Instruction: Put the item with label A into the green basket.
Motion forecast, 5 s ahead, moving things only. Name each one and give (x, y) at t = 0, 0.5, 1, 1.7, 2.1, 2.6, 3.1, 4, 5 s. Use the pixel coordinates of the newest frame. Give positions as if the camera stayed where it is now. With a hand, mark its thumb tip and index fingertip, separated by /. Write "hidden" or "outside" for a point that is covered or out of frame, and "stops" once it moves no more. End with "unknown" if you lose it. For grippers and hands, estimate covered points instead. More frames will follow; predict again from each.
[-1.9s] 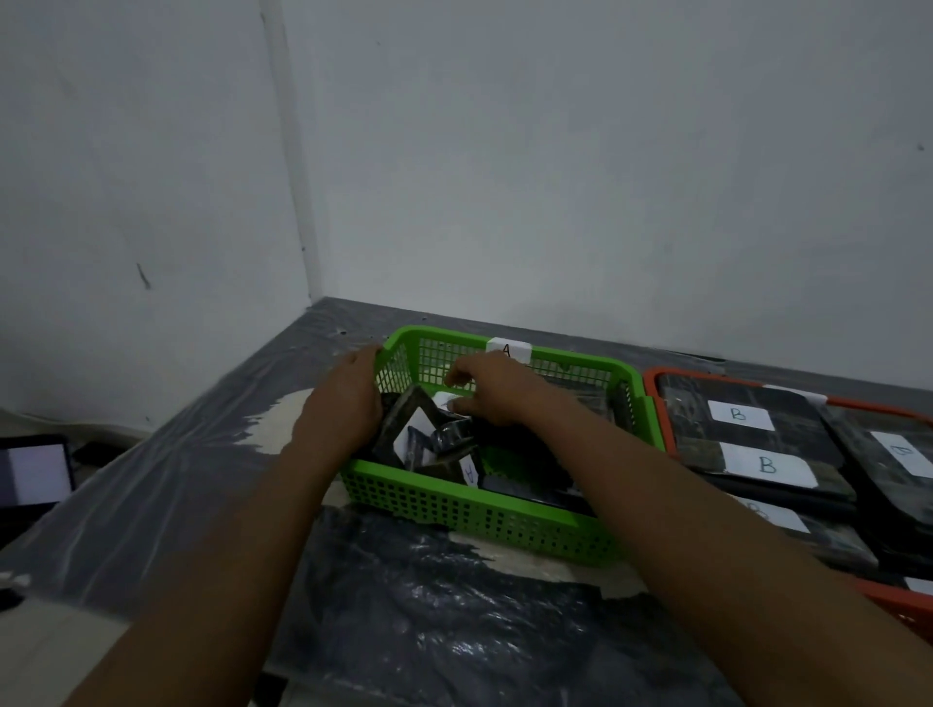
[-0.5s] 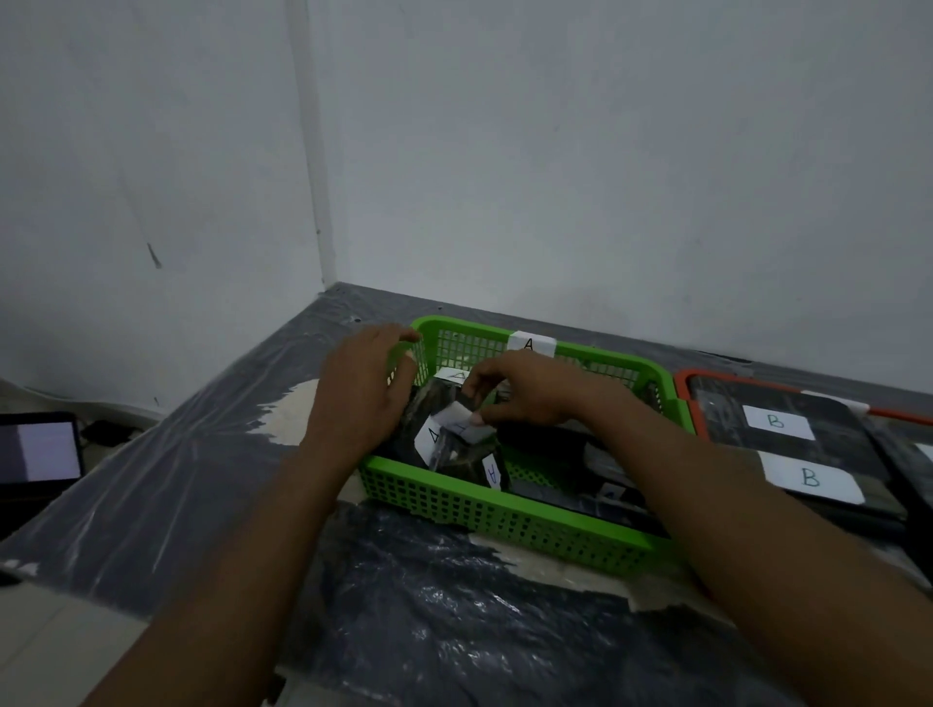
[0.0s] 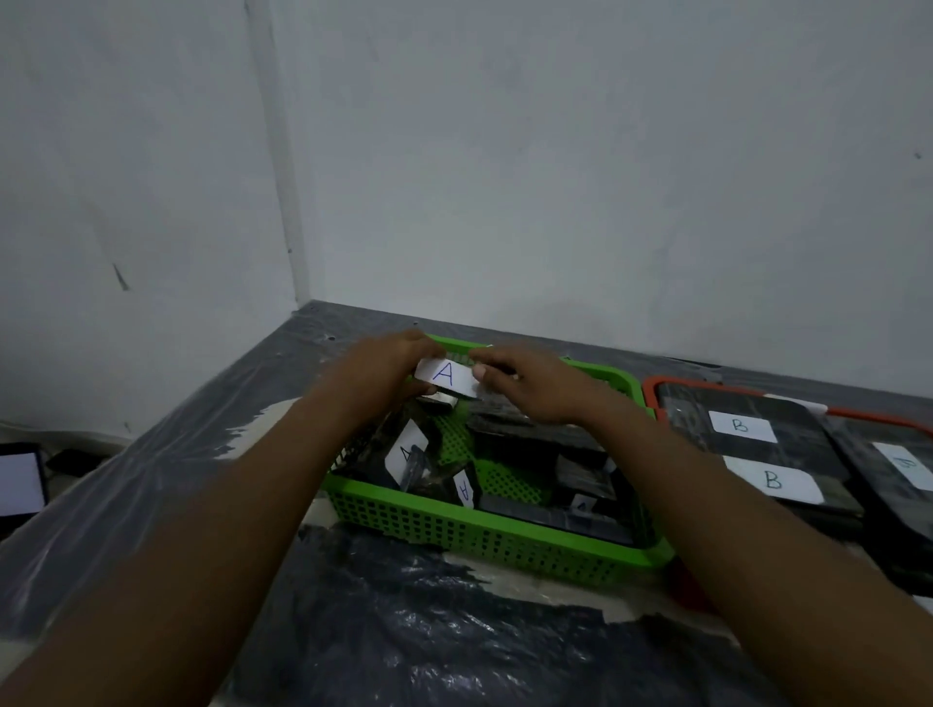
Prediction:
medium black rectangular packet labeled A: (404, 449) (404, 449) (407, 455) (461, 374) (512, 377) (527, 400) (530, 394) (530, 395) hidden
long black wrapped packet labeled A: (525, 426) (525, 426) (525, 426) hidden hidden hidden hidden (601, 425) (603, 393)
left hand: (429, 388)/(443, 352) (433, 385)/(426, 370) (432, 410)/(393, 406) (449, 395)/(439, 315) (477, 423)/(487, 342) (494, 422)/(507, 370) (502, 404)/(507, 365) (560, 447)/(547, 424) (545, 414)/(565, 318)
right hand: (477, 367)/(470, 360) (502, 445)/(502, 414) (505, 443)/(504, 416) (487, 374)/(476, 375) (536, 385)/(539, 361) (544, 431)/(548, 369) (551, 418)/(562, 383) (603, 462)/(622, 407) (618, 383)/(602, 364)

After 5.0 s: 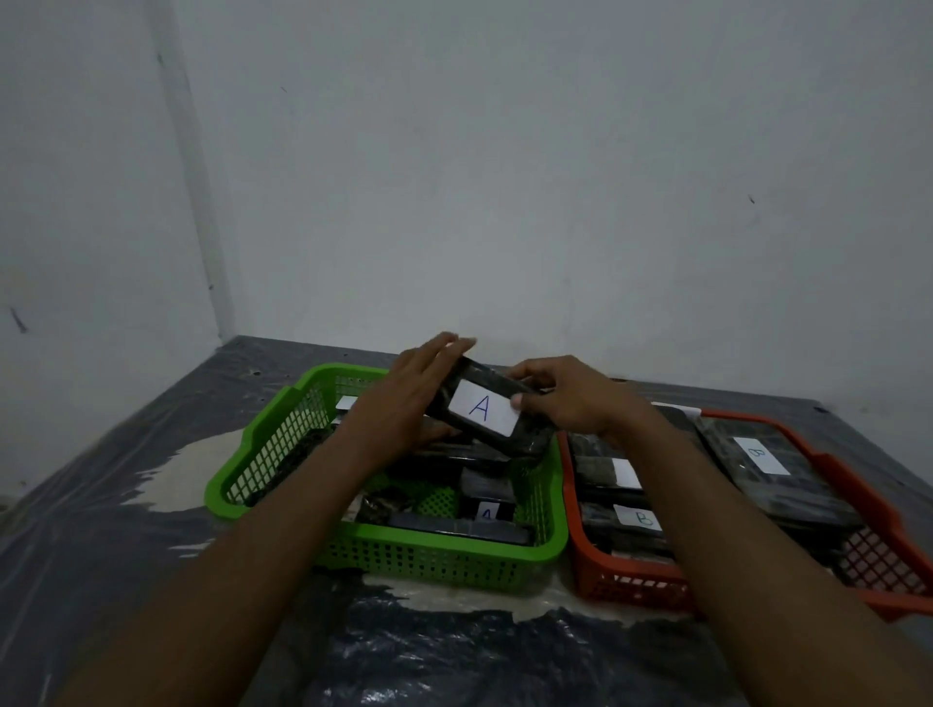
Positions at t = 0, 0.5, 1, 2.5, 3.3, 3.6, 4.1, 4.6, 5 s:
long black wrapped packet labeled A: (488, 408) (438, 410) (449, 414) hidden (436, 410) stops
small black cube labeled A: (488, 499) (488, 499) (486, 498) (358, 370) (354, 385) stops
narrow thick black packet labeled A: (296, 462) (296, 462) (296, 462) (296, 462) (296, 462) (292, 473) (309, 468) (317, 453) (319, 463)
left hand: (455, 432)/(467, 344) (414, 422)/(411, 386) (424, 439)/(423, 392) (341, 382)/(341, 344) (319, 380)/(322, 358) (293, 423)/(296, 393) (318, 489)/(300, 454) (336, 475)/(305, 441) (325, 458)/(301, 446)
right hand: (516, 400)/(504, 383) (461, 429)/(454, 397) (486, 500)/(490, 469) (365, 393)/(375, 356) (346, 397)/(352, 359) (341, 466)/(303, 433) (352, 443)/(330, 428) (346, 449)/(318, 413) (340, 454)/(316, 424)

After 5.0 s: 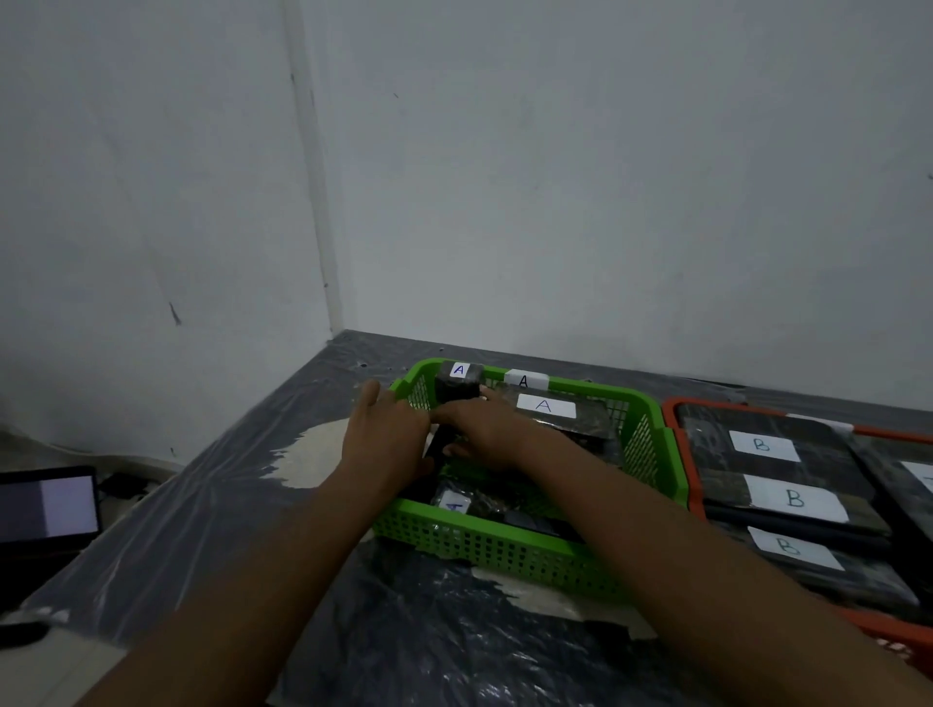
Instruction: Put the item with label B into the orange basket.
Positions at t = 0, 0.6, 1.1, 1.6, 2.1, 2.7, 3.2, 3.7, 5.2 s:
small dark wrapped block labeled A: (489, 497) (486, 482) (504, 435) (515, 430) (531, 480) (528, 495) hidden hidden hidden
small shiny wrapped block labeled A: (453, 500) (453, 500) (453, 500) (453, 500) (453, 500) (453, 500) (457, 493) (454, 478) (549, 492)
thin flat black packet labeled A: (539, 523) (539, 523) (539, 523) (539, 523) (539, 523) (539, 523) hidden hidden (560, 521)
left hand: (435, 450)/(412, 436) (481, 475)/(481, 460) (486, 433)/(497, 414) (512, 466)/(511, 413) (513, 498)/(516, 463) (442, 497)/(457, 473) (437, 482)/(446, 455) (423, 466)/(434, 442) (520, 507)/(529, 512)
right hand: (448, 447)/(425, 417) (475, 471)/(505, 479) (514, 438)/(511, 398) (522, 437)/(522, 403) (552, 511)/(555, 479) (505, 479)/(502, 469) (468, 508)/(467, 474) (463, 498)/(461, 452) (608, 537)/(568, 497)

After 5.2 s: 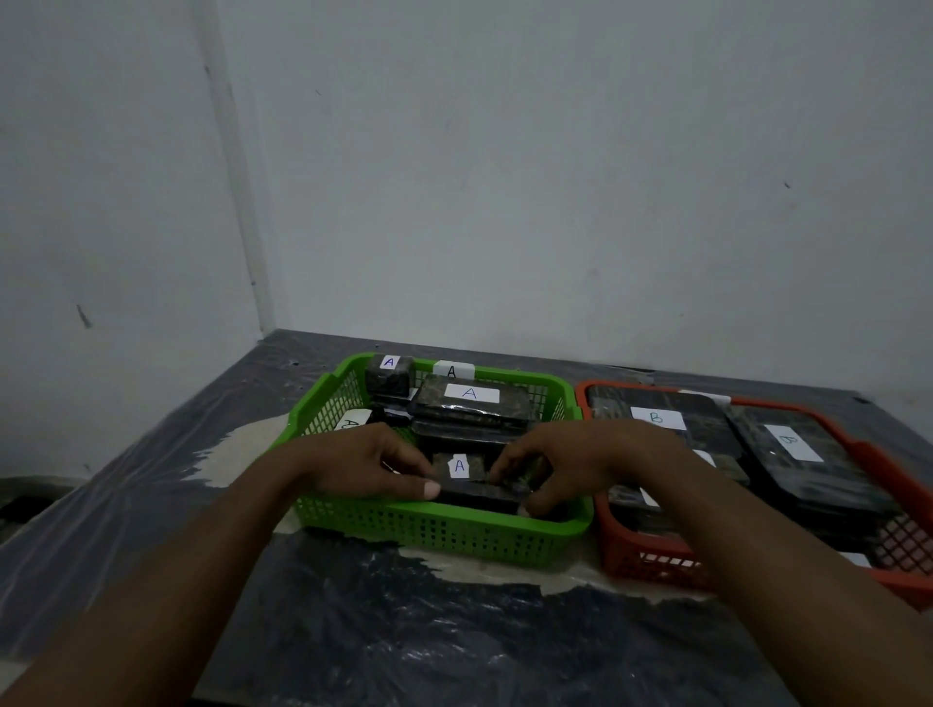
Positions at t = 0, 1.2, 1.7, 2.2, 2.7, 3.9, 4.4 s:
small dark wrapped block labeled A: hidden (531, 436) (534, 467) (521, 487) hidden hidden hidden
thin flat black packet labeled A: (478, 496) (493, 502) (498, 504) (496, 506) (478, 494) (408, 453) (408, 472)
left hand: (437, 483)/(447, 488) (523, 434)/(517, 453) (518, 463)/(508, 445) (513, 472)/(515, 481) (468, 468)/(460, 490) (392, 471)/(383, 435) (395, 448)/(390, 412)
right hand: (517, 505)/(485, 473) (521, 473)/(510, 414) (538, 492)/(520, 443) (534, 486)/(520, 473) (512, 501)/(512, 494) (420, 489)/(416, 423) (446, 460)/(452, 409)

